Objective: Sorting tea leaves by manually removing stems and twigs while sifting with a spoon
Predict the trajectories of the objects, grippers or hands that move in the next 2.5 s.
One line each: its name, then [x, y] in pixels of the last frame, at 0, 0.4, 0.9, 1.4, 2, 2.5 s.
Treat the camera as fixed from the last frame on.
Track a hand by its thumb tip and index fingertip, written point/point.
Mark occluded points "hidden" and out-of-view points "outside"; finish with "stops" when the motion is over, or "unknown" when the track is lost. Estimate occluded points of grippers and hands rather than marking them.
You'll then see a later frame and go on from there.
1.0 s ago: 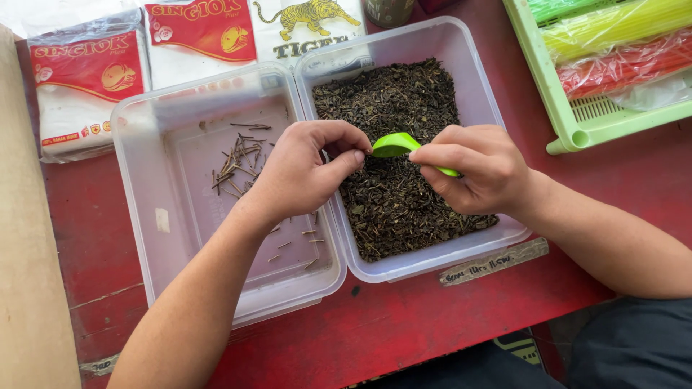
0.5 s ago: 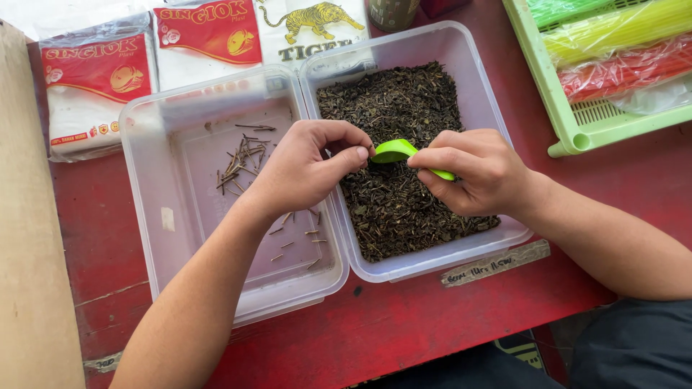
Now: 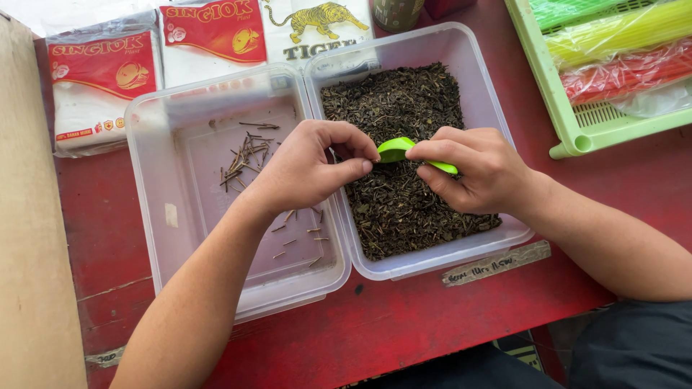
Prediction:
green plastic spoon: [410, 149] [409, 149] [415, 141] stops
left hand: [369, 167]/[379, 160] [366, 178]/[367, 170] [368, 175]/[374, 170] [364, 172]/[375, 171] [369, 162]/[381, 165] [363, 166]/[366, 179]
right hand: [421, 165]/[407, 156] [422, 165]/[405, 155] [433, 151]/[414, 141] [438, 142]/[421, 134] [436, 140]/[419, 132] [433, 147]/[422, 132]

